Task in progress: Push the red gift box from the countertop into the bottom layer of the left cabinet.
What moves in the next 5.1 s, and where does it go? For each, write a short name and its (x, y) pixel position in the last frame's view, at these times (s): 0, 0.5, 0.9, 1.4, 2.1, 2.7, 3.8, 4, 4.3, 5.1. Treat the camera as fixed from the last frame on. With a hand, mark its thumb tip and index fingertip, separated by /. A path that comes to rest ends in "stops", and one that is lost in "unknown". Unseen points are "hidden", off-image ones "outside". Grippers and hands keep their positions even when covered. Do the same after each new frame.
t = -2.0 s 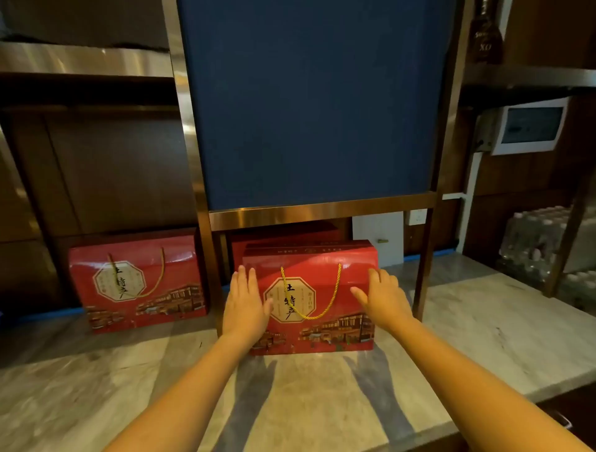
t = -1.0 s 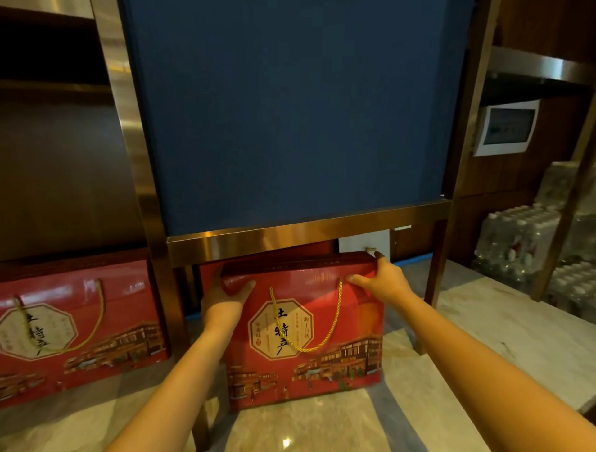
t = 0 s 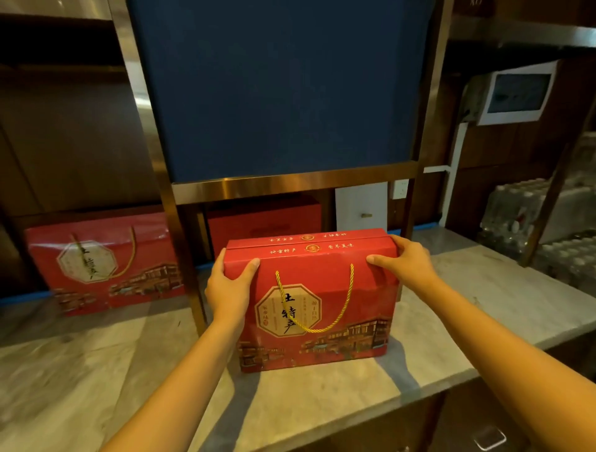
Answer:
red gift box with yellow rope handle: (312, 303) (212, 354) (99, 385) (81, 339) (110, 312) (114, 313) (126, 315) (129, 317) (128, 323) (128, 323)
red gift box with yellow rope handle: (107, 261) (107, 261) (107, 261) (107, 261) (107, 261) (107, 261) (107, 261) (107, 261) (107, 261) (104, 236)
left hand: (256, 257)/(230, 245) (102, 318)/(73, 303) outside outside outside outside outside outside outside (47, 233)/(50, 208)
right hand: (366, 255)/(381, 237) (269, 284)/(282, 261) (157, 309)/(170, 283) (104, 274)/(123, 257) (114, 257)/(132, 243) (112, 258)/(132, 244) (110, 261)/(136, 241) (108, 259)/(129, 240) (98, 234)/(126, 223) (132, 224)/(146, 211)

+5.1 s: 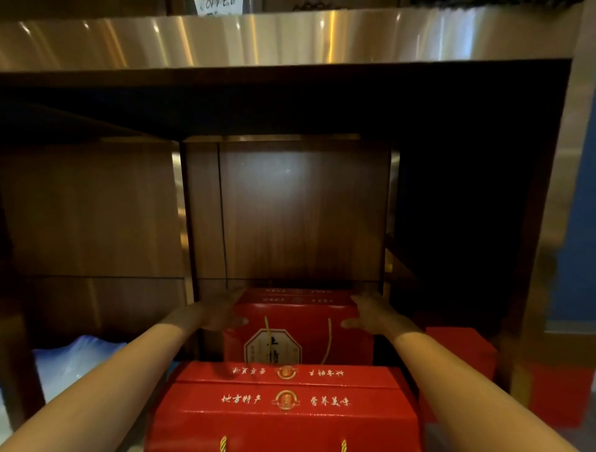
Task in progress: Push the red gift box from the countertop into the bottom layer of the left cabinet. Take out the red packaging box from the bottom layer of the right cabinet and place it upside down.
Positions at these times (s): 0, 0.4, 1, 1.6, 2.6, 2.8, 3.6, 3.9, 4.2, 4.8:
left hand: (249, 321)/(249, 284) (246, 315)/(243, 292) (238, 316)/(236, 292) (220, 336)/(222, 307) (206, 344)/(212, 319) (204, 345)/(212, 320) (244, 362)/(230, 335) (275, 416)/(278, 370) outside outside
right hand: (339, 323)/(346, 302) (344, 314)/(350, 294) (344, 319)/(353, 295) (353, 334)/(361, 310) (364, 342)/(368, 323) (366, 342)/(369, 322) (359, 363)/(379, 347) outside/(373, 384) outside outside

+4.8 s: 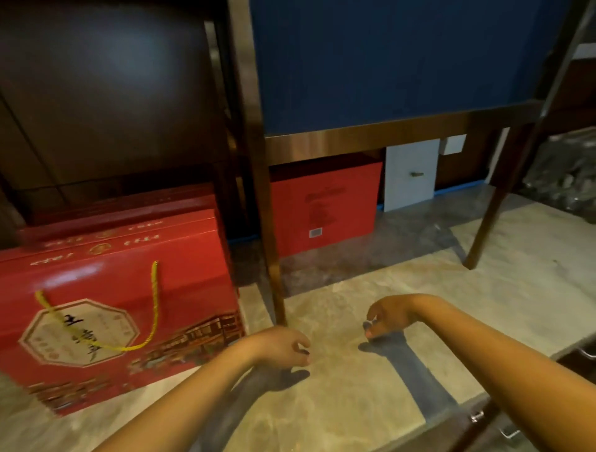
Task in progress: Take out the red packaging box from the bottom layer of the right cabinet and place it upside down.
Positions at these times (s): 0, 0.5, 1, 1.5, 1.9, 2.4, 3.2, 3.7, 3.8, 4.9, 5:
red packaging box with black band: (323, 205) (323, 205) (323, 209) (324, 211) (338, 215) (360, 232) (376, 245) (410, 268) (416, 273) (405, 264) (400, 262)
left hand: (312, 356)/(310, 342) (326, 272)/(319, 277) (281, 201)/(249, 205) (273, 193)/(256, 200) (287, 196)/(279, 204) (304, 209)/(294, 221) (312, 221)/(307, 218) (427, 308)/(402, 278) (451, 317)/(439, 283) (318, 214)/(325, 232) (316, 217)/(328, 231)
right hand: (363, 331)/(368, 315) (382, 268)/(386, 270) (374, 194)/(371, 178) (362, 171)/(363, 179) (380, 178)/(385, 183) (412, 192)/(418, 195) (403, 206)/(395, 228) (397, 205)/(401, 224) (394, 221)/(406, 224) (482, 238)/(487, 218) (475, 232)/(473, 222)

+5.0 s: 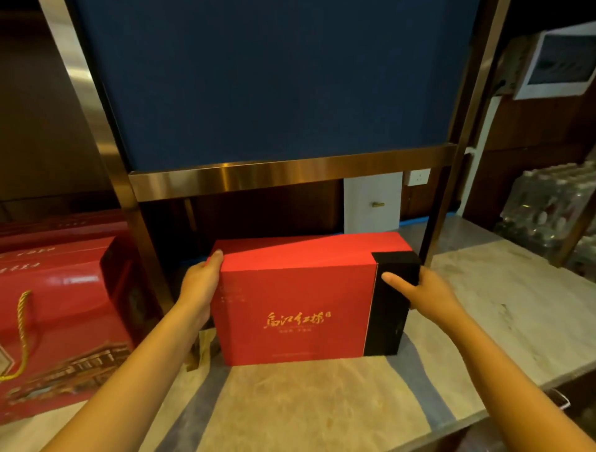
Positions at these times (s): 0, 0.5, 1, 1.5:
red packaging box with black band: (312, 301) (308, 287) (308, 281) (309, 280)
right hand: (383, 275)/(390, 264) (372, 253)/(376, 250) (367, 248)/(371, 244) (367, 257)/(372, 253)

